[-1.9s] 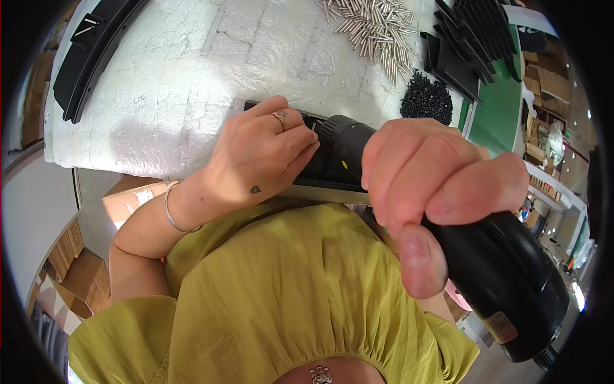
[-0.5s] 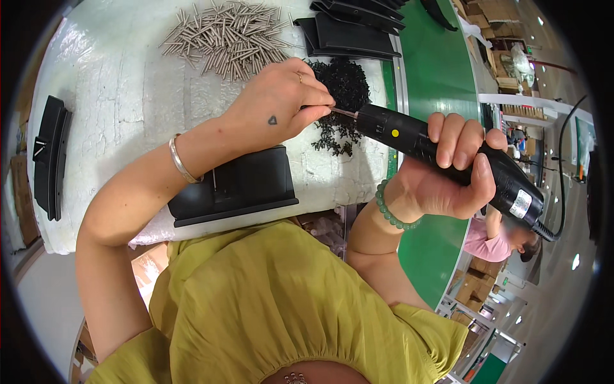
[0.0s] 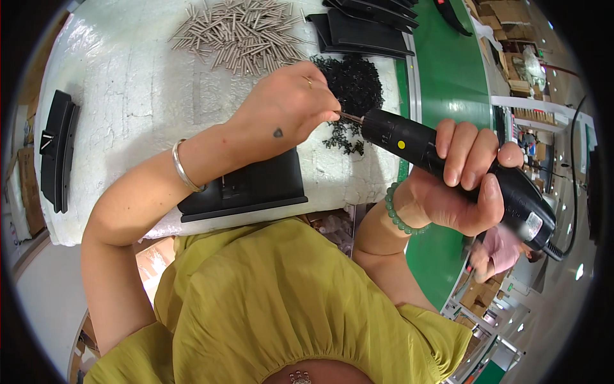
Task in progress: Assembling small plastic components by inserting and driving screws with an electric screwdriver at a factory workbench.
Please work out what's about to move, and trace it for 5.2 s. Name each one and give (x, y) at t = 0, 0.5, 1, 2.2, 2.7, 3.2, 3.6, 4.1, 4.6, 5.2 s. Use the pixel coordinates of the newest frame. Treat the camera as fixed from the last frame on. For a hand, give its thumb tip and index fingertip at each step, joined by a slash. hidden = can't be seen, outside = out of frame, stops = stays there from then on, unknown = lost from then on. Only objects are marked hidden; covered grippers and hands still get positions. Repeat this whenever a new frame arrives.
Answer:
black electric screwdriver: (456, 163) (448, 171) (443, 173) (306, 206) (265, 227) (443, 138) (432, 130) (450, 154) (465, 164) (448, 176)
black plastic housing: (243, 187) (243, 187) (243, 187) (236, 189) (245, 188) (241, 183) (231, 172) (230, 185) stops
left hand: (331, 119)/(330, 109) (280, 54)/(281, 51) (245, 53)/(246, 51) (224, 164)/(226, 157) (233, 172)/(229, 171) (233, 209)/(243, 161) (206, 165)/(216, 139) (306, 121)/(313, 102) (341, 114)/(343, 104) (320, 126)/(325, 117)
right hand: (489, 192)/(512, 154) (473, 189)/(501, 151) (468, 192)/(497, 150) (316, 259)/(344, 203) (243, 262)/(267, 213) (464, 134)/(479, 91) (425, 110)/(439, 86) (480, 161)/(499, 125) (496, 189)/(520, 160) (474, 212)/(497, 183)

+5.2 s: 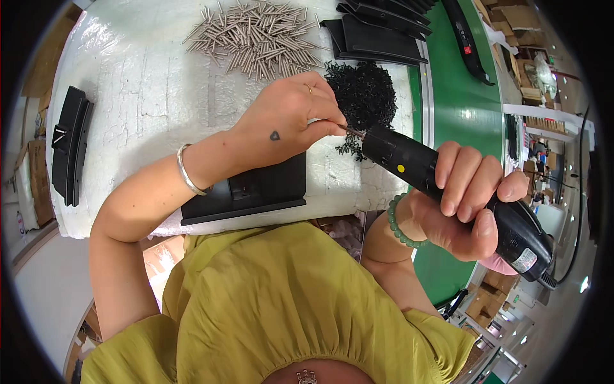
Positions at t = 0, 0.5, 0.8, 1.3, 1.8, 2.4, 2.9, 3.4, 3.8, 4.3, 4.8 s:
black electric screwdriver: (459, 187) (455, 181) (452, 187) (345, 207) (308, 209) (250, 221) (248, 204) (427, 135) (446, 197) (437, 219) (450, 194)
small silver spring: hidden hidden hidden (217, 166) (211, 165) (211, 168) (214, 172) (220, 183) (221, 182) stops
left hand: (335, 133)/(341, 123) (272, 56)/(266, 52) (262, 53)/(257, 53) (219, 172)/(219, 165) (225, 173)/(222, 169) (241, 182)/(235, 179) (242, 182)/(235, 180) (247, 171)/(241, 156) (307, 152)/(305, 136) (298, 160)/(301, 151) (310, 73)/(306, 70)
right hand: (483, 224)/(506, 195) (474, 207)/(497, 171) (472, 211)/(504, 175) (367, 276)/(407, 221) (321, 265)/(344, 212) (241, 270)/(253, 226) (226, 211)/(221, 141) (423, 122)/(435, 90) (494, 231)/(522, 184) (468, 278)/(506, 239) (471, 214)/(504, 166)

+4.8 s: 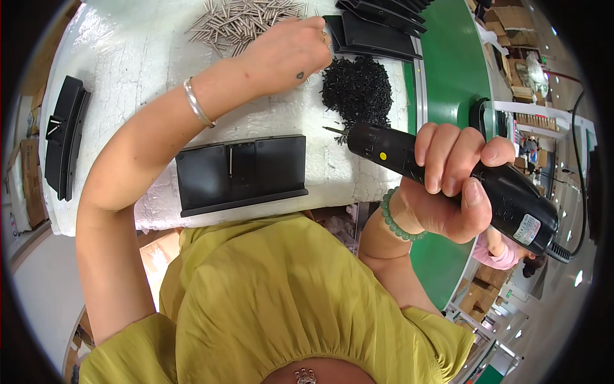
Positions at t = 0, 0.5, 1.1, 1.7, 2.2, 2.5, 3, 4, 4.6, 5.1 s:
black electric screwdriver: (453, 175) (440, 175) (347, 179) (322, 181) (296, 185) (415, 174) (470, 165) (448, 170) (462, 296) (476, 233)
black plastic housing: (242, 174) (242, 174) (238, 181) (236, 182) (234, 184) (233, 180) (132, 124) (83, 109) (464, 217) (462, 223)
stacked black plastic housings: (65, 136) (65, 136) (65, 136) (65, 136) (65, 136) (65, 136) (65, 136) (55, 116) (471, 206) (491, 214)
small silver spring: hidden hidden (246, 148) (249, 148) (252, 148) (249, 163) hidden hidden hidden hidden
left hand: (310, 66)/(306, 63) (278, 93)/(280, 86) (232, 158)/(235, 150) (238, 157)/(237, 152) (243, 163)/(237, 162) (250, 177)/(247, 157) (157, 139)/(183, 87) (82, 160)/(69, 88) (438, 217)/(468, 201) (380, 9)/outside
right hand: (473, 193)/(501, 149) (474, 207)/(500, 161) (367, 232)/(400, 163) (329, 237)/(360, 174) (285, 213)/(297, 154) (485, 232)/(512, 161) (507, 182)/(520, 146) (466, 186)/(473, 148) (454, 311)/(473, 298) (464, 242)/(486, 224)

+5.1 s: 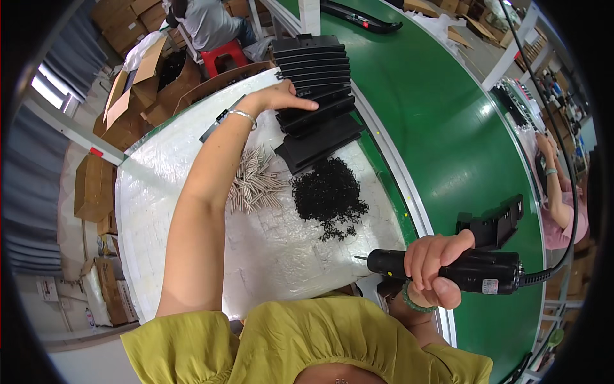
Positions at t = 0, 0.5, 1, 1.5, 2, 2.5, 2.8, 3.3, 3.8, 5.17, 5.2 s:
black electric screwdriver: (443, 269) (434, 266) (400, 237) (367, 221) (351, 263) (327, 280) (337, 271) (338, 265) (245, 268) (196, 281) (199, 281)
black plastic housing: (315, 100) (261, 107) (256, 269) (258, 273) (258, 273) (258, 273) (258, 273) (258, 273) (258, 273) (252, 277) (252, 277)
left hand: (315, 106)/(291, 94) (270, 122)/(259, 86) (253, 294)/(241, 249) (288, 245)/(288, 232) (298, 245)/(293, 238) (295, 253)/(293, 243) (278, 190)/(280, 190) (267, 198)/(262, 198) (234, 265)/(232, 262) (253, 271)/(247, 274) (252, 272)/(245, 275)
right hand: (433, 284)/(452, 255) (438, 278)/(454, 244) (403, 232)/(406, 198) (362, 214)/(363, 182) (386, 297)/(389, 253) (341, 317)/(349, 280) (351, 293)/(355, 259) (355, 284)/(361, 239) (260, 288)/(235, 250) (199, 289)/(191, 265) (200, 288)/(191, 264)

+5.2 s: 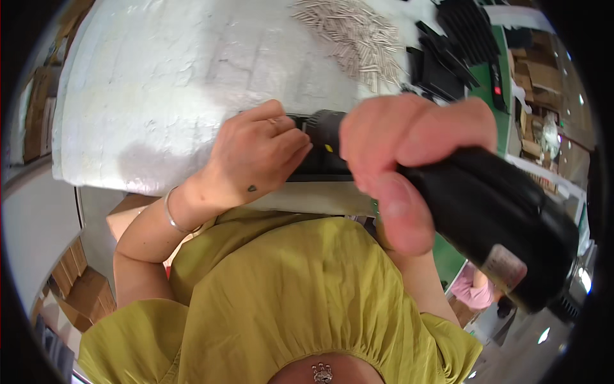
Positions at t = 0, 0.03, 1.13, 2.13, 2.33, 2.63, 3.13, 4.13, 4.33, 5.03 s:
black electric screwdriver: (441, 187) (445, 189) (491, 200) (497, 221) (496, 223) (488, 218) (486, 220) (452, 210) (450, 212) (455, 208)
black plastic housing: (305, 158) (303, 159) (330, 170) (330, 170) (330, 170) (330, 170) (330, 170) (321, 175) stops
left hand: (300, 148)/(292, 149) (296, 148)/(288, 148) (362, 156)/(386, 134) (413, 159)/(410, 139) (411, 164)/(408, 145) (397, 112)/(395, 96) (355, 72)/(357, 64) (313, 146)/(320, 144) (316, 148)/(319, 146) (317, 156)/(313, 157)
right hand: (366, 184)/(417, 131) (352, 178)/(403, 124) (492, 199)/(507, 178) (509, 247)/(528, 230) (507, 251)/(525, 235) (495, 234)/(516, 214) (497, 238)/(518, 218) (451, 241)/(483, 206) (445, 241)/(481, 208) (419, 211)/(457, 177)

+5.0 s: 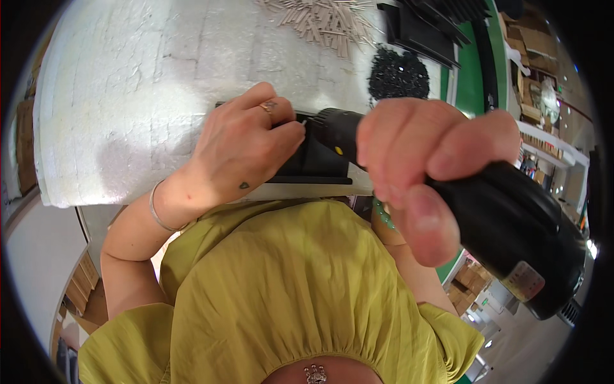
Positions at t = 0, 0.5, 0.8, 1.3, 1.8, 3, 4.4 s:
black electric screwdriver: (451, 197) (486, 157) (481, 154) (508, 189) (511, 192) (506, 193) (448, 183)
black plastic housing: (296, 156) (290, 153) (289, 144) (279, 147) stops
left hand: (290, 135)/(285, 138) (276, 188)/(307, 140) (269, 155)/(287, 121) (381, 109)/(391, 102) (399, 103)/(405, 94) (391, 92)/(392, 81) (250, 126)/(258, 114)
right hand: (398, 201)/(452, 151) (489, 145)/(506, 122) (486, 144)/(501, 122) (520, 197)/(543, 165) (525, 211)/(550, 193) (512, 212)/(538, 195) (457, 245)/(505, 193)

